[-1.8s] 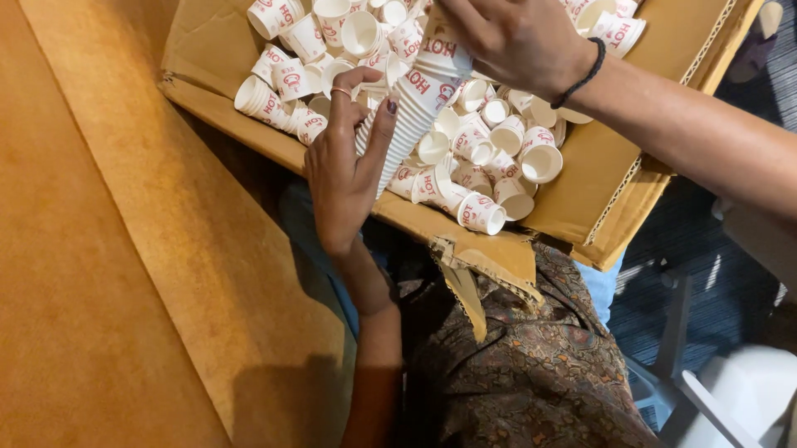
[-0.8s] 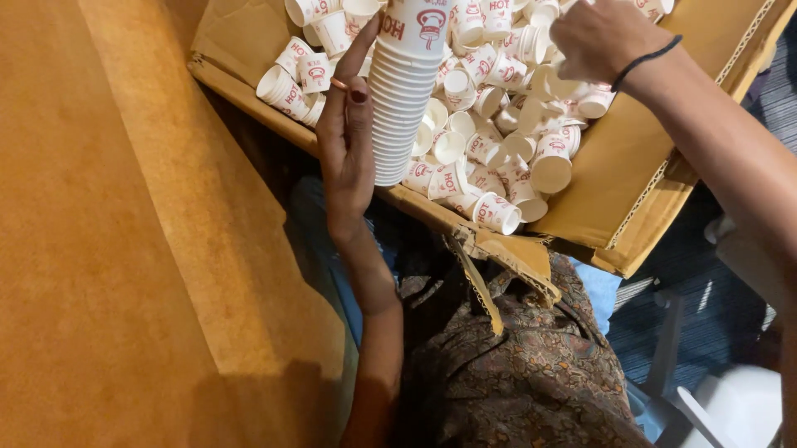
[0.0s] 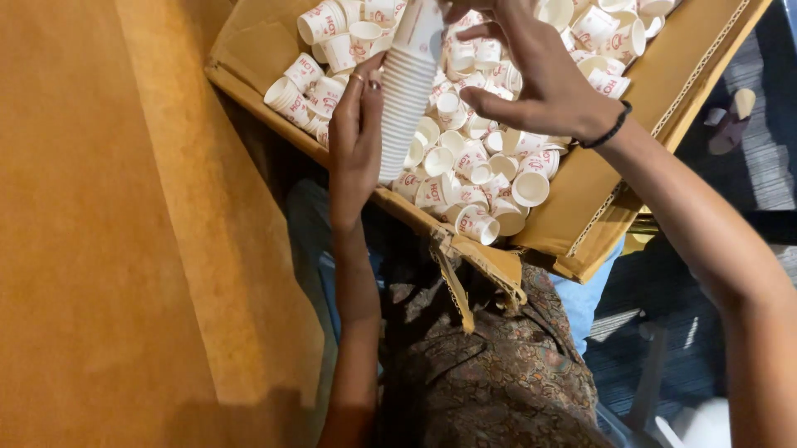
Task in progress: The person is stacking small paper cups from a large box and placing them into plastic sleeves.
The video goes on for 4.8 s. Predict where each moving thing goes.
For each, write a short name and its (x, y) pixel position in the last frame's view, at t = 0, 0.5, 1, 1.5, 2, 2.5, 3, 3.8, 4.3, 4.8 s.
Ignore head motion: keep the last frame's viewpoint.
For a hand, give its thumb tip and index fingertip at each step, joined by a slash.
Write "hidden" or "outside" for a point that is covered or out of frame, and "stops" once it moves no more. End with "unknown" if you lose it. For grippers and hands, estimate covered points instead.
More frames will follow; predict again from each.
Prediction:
stack of paper cups: (406, 90) (557, 226) (627, 348) (746, 335) (630, 318) (615, 347) (637, 386) (579, 348) (584, 340) (588, 310)
clear plastic sleeve: hidden hidden hidden hidden hidden hidden hidden (698, 227) (750, 240) (650, 184)
left hand: (376, 87)/(389, 57) (523, 206)/(521, 139) (608, 370)/(617, 293) (617, 372)/(631, 313) (614, 332)/(612, 259) (618, 324)/(632, 313) (650, 374)/(651, 321) (591, 352)/(535, 250) (597, 359)/(573, 283) (558, 299)/(560, 263)
right hand: (462, 97)/(457, 4) (533, 311)/(569, 175) (600, 423)/(634, 330) outside/(791, 331) (648, 393)/(644, 319) outside outside (658, 288)/(718, 302) (616, 373)/(665, 363) (558, 368)/(590, 328)

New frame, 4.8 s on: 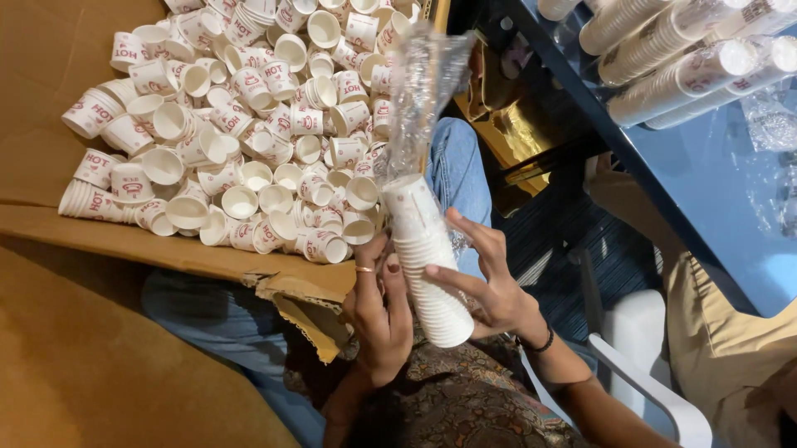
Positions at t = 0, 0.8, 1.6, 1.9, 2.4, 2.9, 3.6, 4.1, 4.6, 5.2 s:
stack of paper cups: (427, 261) (424, 245) (393, 250) (429, 219) (430, 222) (429, 214) (599, 202) hidden hidden hidden
clear plastic sleeve: (417, 137) (378, 183) (378, 241) (428, 219) (430, 222) (430, 216) (596, 206) hidden hidden hidden
left hand: (393, 264)/(386, 232) (399, 271)/(400, 264) (450, 346)/(450, 334) (468, 361)/(477, 352) (448, 288)/(463, 267) (428, 270)/(440, 249) (510, 316)/(504, 291) (439, 363)/(423, 337) (216, 159)/(216, 162) (246, 151)/(231, 144)
right hand: (438, 324)/(429, 276) (430, 291)/(457, 236) (434, 287)/(456, 247) (432, 265)/(480, 235) (465, 268)/(483, 229) (468, 287)/(483, 266) (590, 212)/(606, 168) unknown

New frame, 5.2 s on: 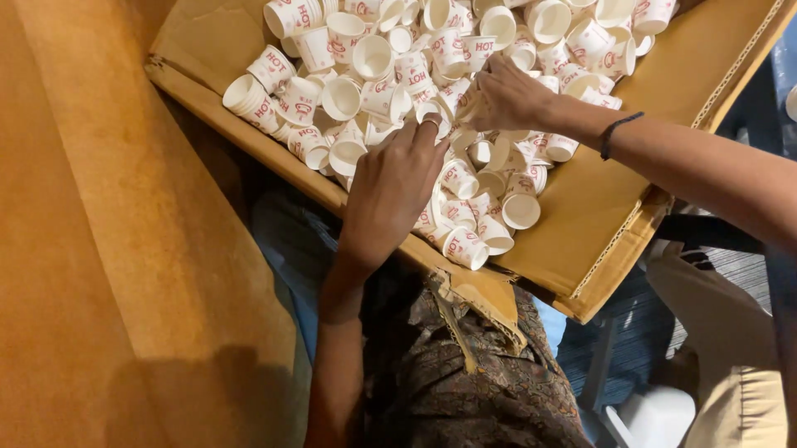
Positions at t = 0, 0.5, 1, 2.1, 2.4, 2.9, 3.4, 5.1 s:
stack of paper cups: hidden hidden (423, 122) (420, 114) (433, 107) (417, 121) (422, 108) (411, 122)
small paper cup: (473, 105) (457, 126) (427, 121) hidden hidden hidden hidden hidden
left hand: (445, 145)/(430, 126) (426, 140)/(424, 127) (423, 148)/(409, 114) (438, 138)/(412, 87) (441, 132)/(411, 77) (427, 143)/(393, 98) (434, 128)/(397, 84) (430, 133)/(393, 83)
right hand: (476, 122)/(487, 91) (463, 111)/(442, 102) (472, 117)/(469, 76) (452, 146)/(450, 139) (452, 58)/(436, 55) (479, 200)/(455, 182) (472, 38)/(459, 53) (496, 48)/(479, 42)

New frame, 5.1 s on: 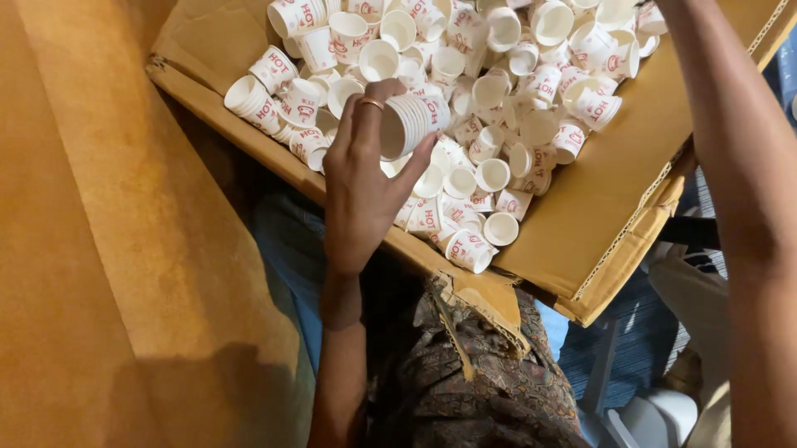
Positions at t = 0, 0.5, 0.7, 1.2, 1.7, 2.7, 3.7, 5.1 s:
stack of paper cups: (412, 122) (419, 129) (416, 130) (406, 126) (399, 134) (388, 126) (411, 145) (398, 123)
small paper cup: hidden hidden hidden hidden hidden (444, 39) (461, 129) hidden
left hand: (431, 134)/(396, 82) (435, 145)/(404, 91) (434, 147)/(404, 93) (427, 134)/(384, 82) (423, 134)/(377, 100) (414, 147)/(362, 77) (438, 153)/(407, 111) (416, 140)/(388, 80)
right hand: (498, 49)/(480, 42) (568, 56)/(536, 34) (515, 65)/(497, 36) (505, 55)/(508, 36) (466, 182)/(449, 151) (458, 75)/(420, 83) (460, 95)/(466, 76) (476, 102)/(464, 74)

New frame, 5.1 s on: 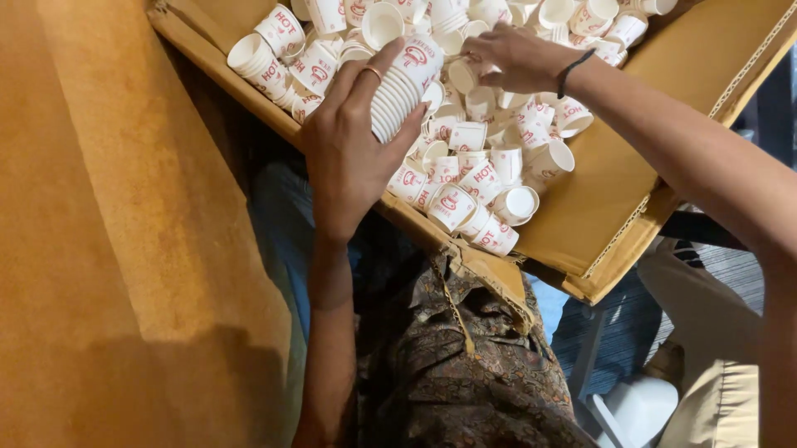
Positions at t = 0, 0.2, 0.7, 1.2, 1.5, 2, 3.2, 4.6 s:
stack of paper cups: (400, 90) (403, 90) (417, 100) (417, 94) (421, 93) (420, 77) (420, 94) (396, 127)
small paper cup: (466, 75) (459, 68) (444, 69) (439, 63) (443, 61) hidden hidden hidden
short stack of paper cups: hidden hidden hidden hidden hidden (476, 7) (435, 46) hidden
left hand: (417, 108)/(391, 43) (414, 108)/(389, 44) (427, 127)/(406, 48) (425, 119)/(409, 47) (431, 119)/(411, 44) (432, 109)/(384, 25) (433, 76)/(409, 48) (412, 114)/(395, 78)
right hand: (478, 80)/(467, 50) (469, 87)/(451, 46) (462, 90)/(427, 47) (476, 102)/(511, 61) (482, 86)/(511, 42) (492, 31)/(484, 3) (459, 69)/(486, 62) outside

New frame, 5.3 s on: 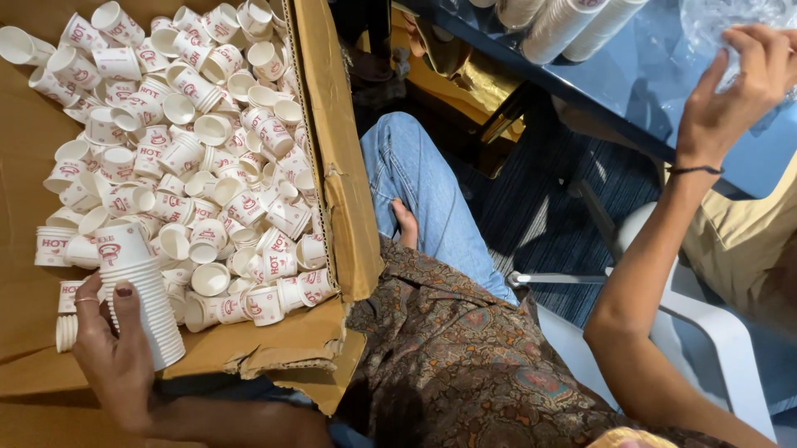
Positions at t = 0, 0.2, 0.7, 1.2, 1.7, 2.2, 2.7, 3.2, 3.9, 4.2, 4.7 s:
stack of paper cups: (139, 296) (110, 306) (133, 320) (250, 325) (187, 334) (271, 368) (290, 355) (271, 378) (207, 344) (153, 350) (126, 383)
clear plastic sleeve: (735, 25) (641, 41) (314, 96) (93, 262) (44, 238) (46, 254) (91, 239) (159, 219) (176, 176) (174, 178) (83, 271)
left hand: (125, 288)/(109, 277) (89, 298)/(88, 290) (86, 336)/(96, 301) (219, 339)/(240, 277) (151, 339)/(88, 287) (267, 374)/(235, 291) (294, 364)/(285, 280) (283, 375)/(191, 292) (216, 345)/(97, 318) (174, 363)/(87, 335) (127, 399)/(47, 392)

